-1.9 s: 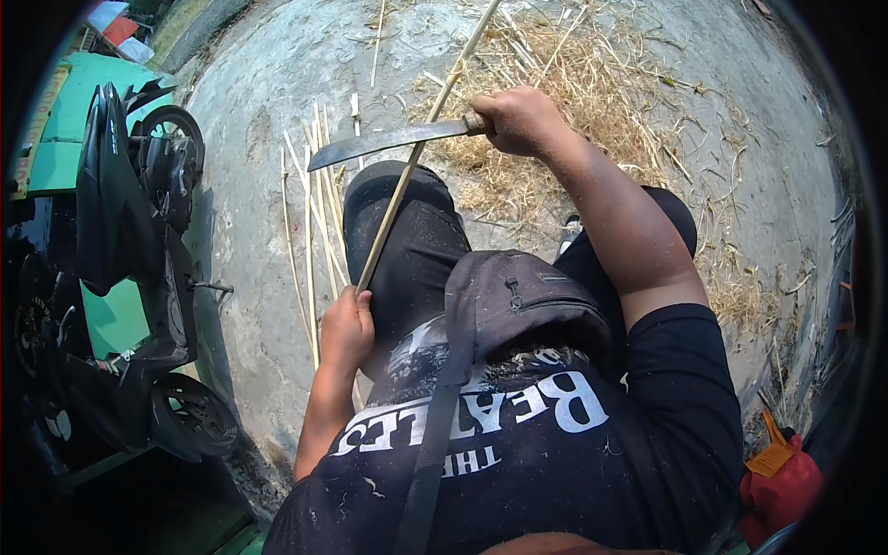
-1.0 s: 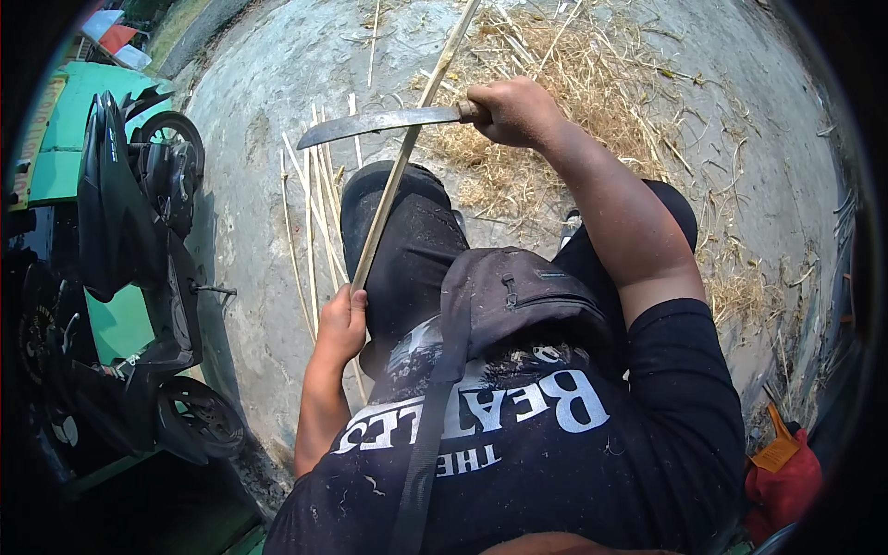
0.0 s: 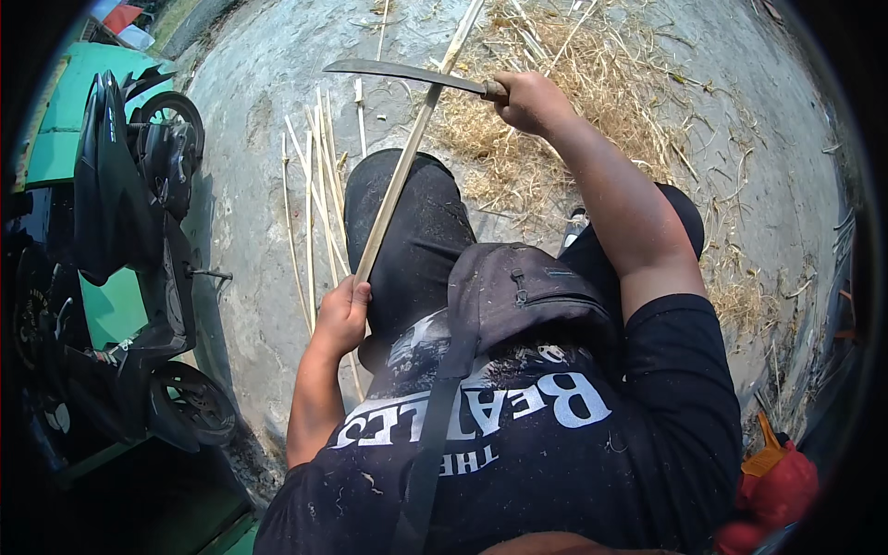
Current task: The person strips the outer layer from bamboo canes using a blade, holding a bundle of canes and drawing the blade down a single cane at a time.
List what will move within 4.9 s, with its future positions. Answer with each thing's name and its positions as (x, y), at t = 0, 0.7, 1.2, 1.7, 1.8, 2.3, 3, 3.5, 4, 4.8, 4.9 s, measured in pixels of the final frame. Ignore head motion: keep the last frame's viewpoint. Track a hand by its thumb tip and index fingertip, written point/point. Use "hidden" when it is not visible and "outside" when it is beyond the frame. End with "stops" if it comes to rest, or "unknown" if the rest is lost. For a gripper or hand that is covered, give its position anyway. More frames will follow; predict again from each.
curved machete with wooden handle: (420, 75) (383, 133) (438, 49) (441, 54) (439, 49) (446, 60) (459, 52) (398, 132) (412, 124) (412, 134) (414, 133)
left hand: (364, 283)/(364, 298) (361, 287)/(362, 304) (358, 285)/(363, 306) (355, 279)/(362, 301) (355, 281)/(362, 301) (356, 295)/(337, 287) (358, 279)/(338, 289) (362, 279)/(340, 290) (358, 275)/(338, 286) (361, 284)/(348, 298) (363, 284)/(348, 297)
right hand: (492, 102)/(497, 98) (473, 107)/(482, 103) (509, 94)/(513, 85) (518, 92)/(520, 81) (518, 90)/(517, 79) (528, 91)/(527, 83) (525, 96)/(518, 91) (491, 121)/(488, 116) (502, 125)/(494, 120) stops

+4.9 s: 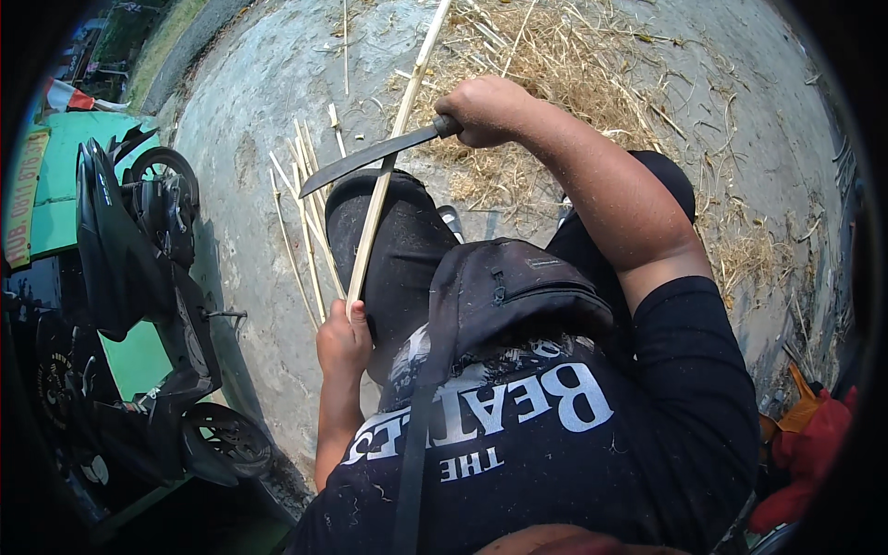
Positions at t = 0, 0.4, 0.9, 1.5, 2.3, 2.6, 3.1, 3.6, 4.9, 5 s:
curved machete with wooden handle: (383, 148) (380, 168) (390, 109) (390, 129) (366, 171) (404, 63) (386, 77) (380, 90) (400, 93) (382, 155)
long pale bamboo strip: (383, 180) (404, 185) (405, 178) (396, 180) (385, 190) (391, 176) (392, 182) (391, 181) (396, 199) (395, 202)
left hand: (359, 302)/(350, 316) (372, 300)/(358, 315) (374, 298)/(358, 313) (372, 304)/(358, 317) (372, 300)/(358, 314) (373, 298)/(357, 310) (373, 301)/(357, 315) (372, 298)/(357, 311) (363, 352)/(352, 358) (366, 350)/(355, 356)
right hand: (467, 128)/(457, 124) (465, 137)/(454, 133) (484, 105)/(475, 100) (485, 116)/(474, 114) (455, 131)/(447, 129) (483, 98)/(475, 92) (475, 106)/(466, 101) (473, 106)/(466, 99) (483, 100)/(482, 99) (461, 126)/(463, 125)

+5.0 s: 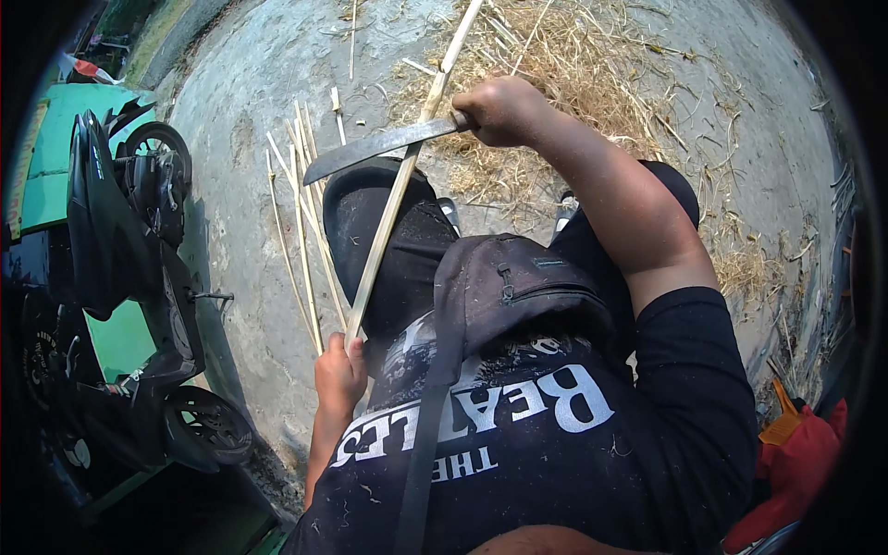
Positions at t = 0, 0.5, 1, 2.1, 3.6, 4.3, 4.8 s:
curved machete with wooden handle: (390, 140) (390, 122) (408, 79) (412, 76) (444, 52) (418, 58) (442, 46)
long pale bamboo strip: (398, 189) (398, 191) (394, 187) (378, 190) (381, 185) (387, 183) (371, 196)
left hand: (358, 339)/(346, 344) (354, 343)/(342, 345) (351, 343)/(336, 340) (323, 351)/(314, 353) (338, 310)/(321, 315) (348, 311)/(331, 318) (326, 331)/(310, 338)
right hand: (474, 118)/(476, 117) (480, 109)/(478, 105) (499, 90)/(497, 85) (499, 90)/(496, 86) (525, 78)/(517, 71) (506, 86)/(497, 83) (519, 84)/(509, 80)

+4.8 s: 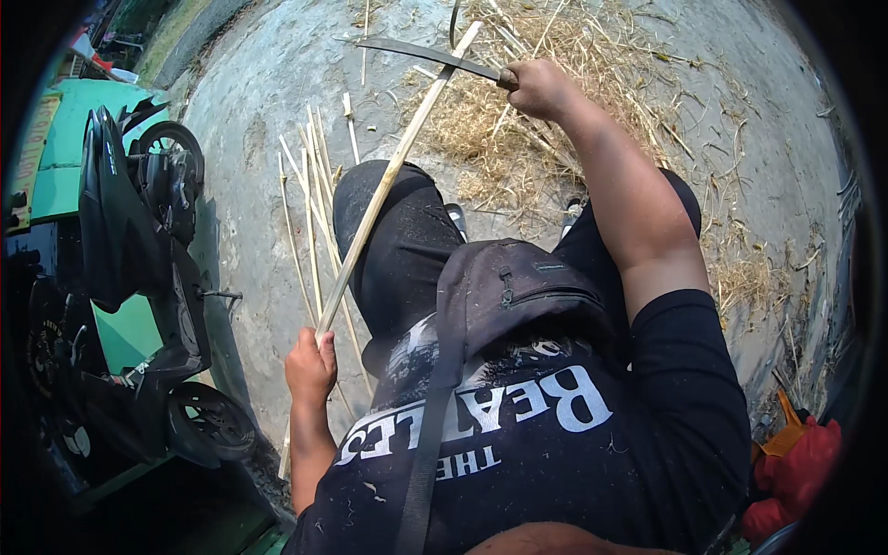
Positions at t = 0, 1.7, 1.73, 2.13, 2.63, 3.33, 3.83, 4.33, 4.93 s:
curved machete with wooden handle: (443, 57) (625, 28) (619, 22) (455, 17) (407, 81) (431, 67) (367, 152) stops
long pale bamboo strip: (376, 203) (359, 197) (359, 195) (387, 174) (398, 180) (401, 183) (391, 184) (384, 179) (389, 175)
left hand: (331, 333)/(316, 340) (333, 357)/(326, 364) (335, 354)/(328, 361) (356, 303)/(341, 313) (366, 296)/(352, 310) (369, 292)/(358, 309) (363, 297)/(357, 313) (359, 300)/(356, 315) (363, 289)/(360, 308)
right hand: (518, 92)/(508, 89) (596, 61)/(602, 72) (592, 58)/(598, 70) (487, 69)/(495, 60) (489, 110)/(481, 104) (496, 109)/(488, 100) (464, 145)/(459, 133) (459, 151)/(451, 139) (453, 134)/(449, 120)

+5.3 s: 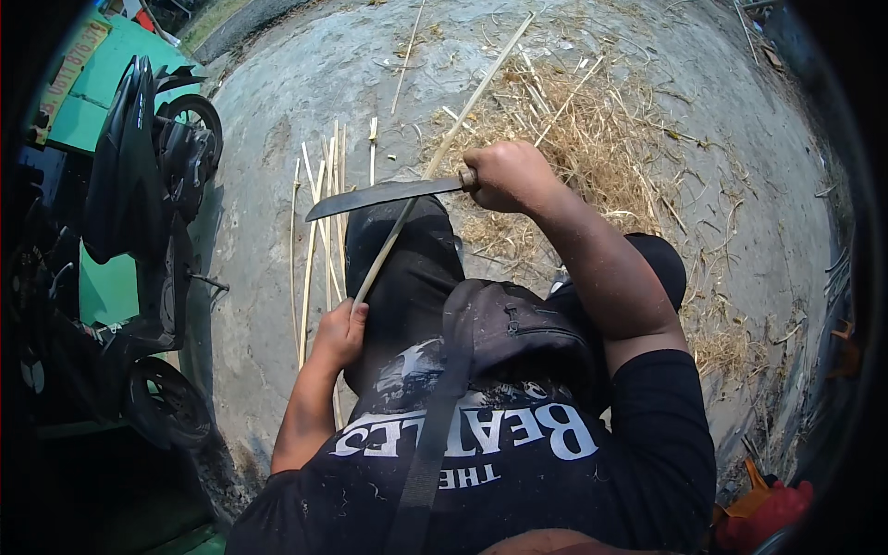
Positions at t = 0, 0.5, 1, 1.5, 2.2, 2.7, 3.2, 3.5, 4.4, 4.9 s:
curved machete with wooden handle: (393, 190) (444, 110) (408, 138) (426, 119) (407, 147) (432, 98) (391, 186) (408, 149) (449, 106) (402, 140)
right hand: (475, 184)/(479, 173) (503, 145)/(512, 144) (481, 163)/(483, 159) (498, 148)/(503, 146) (482, 165)/(484, 161) (502, 137)/(505, 133) (473, 175)/(475, 172) (486, 164)/(487, 163) (518, 146)/(517, 140) (484, 164)/(489, 152)

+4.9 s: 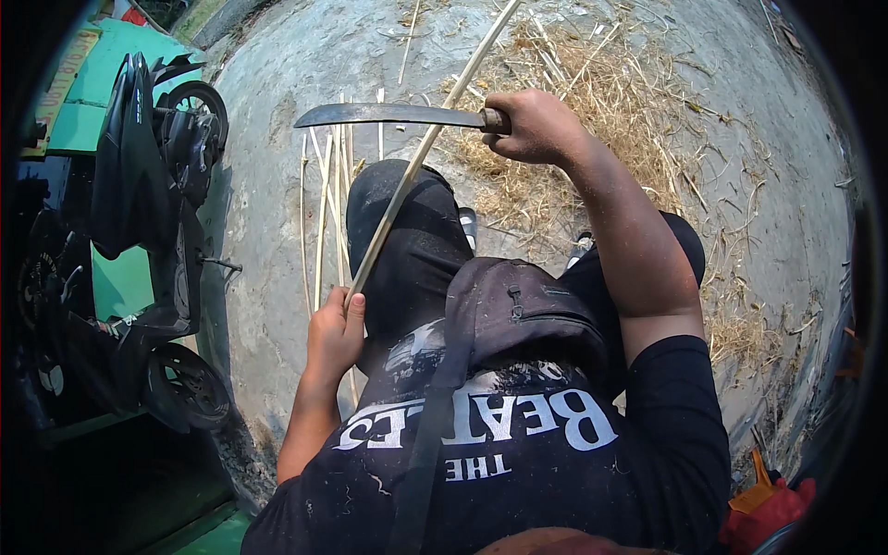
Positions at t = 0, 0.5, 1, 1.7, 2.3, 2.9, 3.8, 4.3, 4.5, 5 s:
curved machete with wooden handle: (404, 114) (418, 118) (402, 150) (400, 130) (453, 87) (476, 78) (557, 31) (476, 30) (399, 130) outside
long pale bamboo strip: (405, 183) (408, 189) (409, 201) (409, 189) (412, 186) (401, 203) (395, 204) (375, 187) (405, 188) (415, 191)
left hand: (362, 295)/(355, 303) (366, 297)/(359, 304) (364, 300)/(355, 303) (364, 297)/(356, 298) (349, 303)/(343, 304) (326, 344)/(322, 343) (312, 353)/(311, 351) (325, 327)/(331, 348) (333, 331)/(340, 356) (330, 352)/(334, 376)
right hand: (493, 137)/(498, 124) (499, 138)/(499, 135) (496, 153)/(493, 145) (488, 141)/(490, 137) (528, 126)/(527, 123) (539, 120)/(540, 118) (577, 95)/(581, 95) (527, 97)/(529, 97) (491, 130)/(499, 124) (531, 60)/(545, 75)

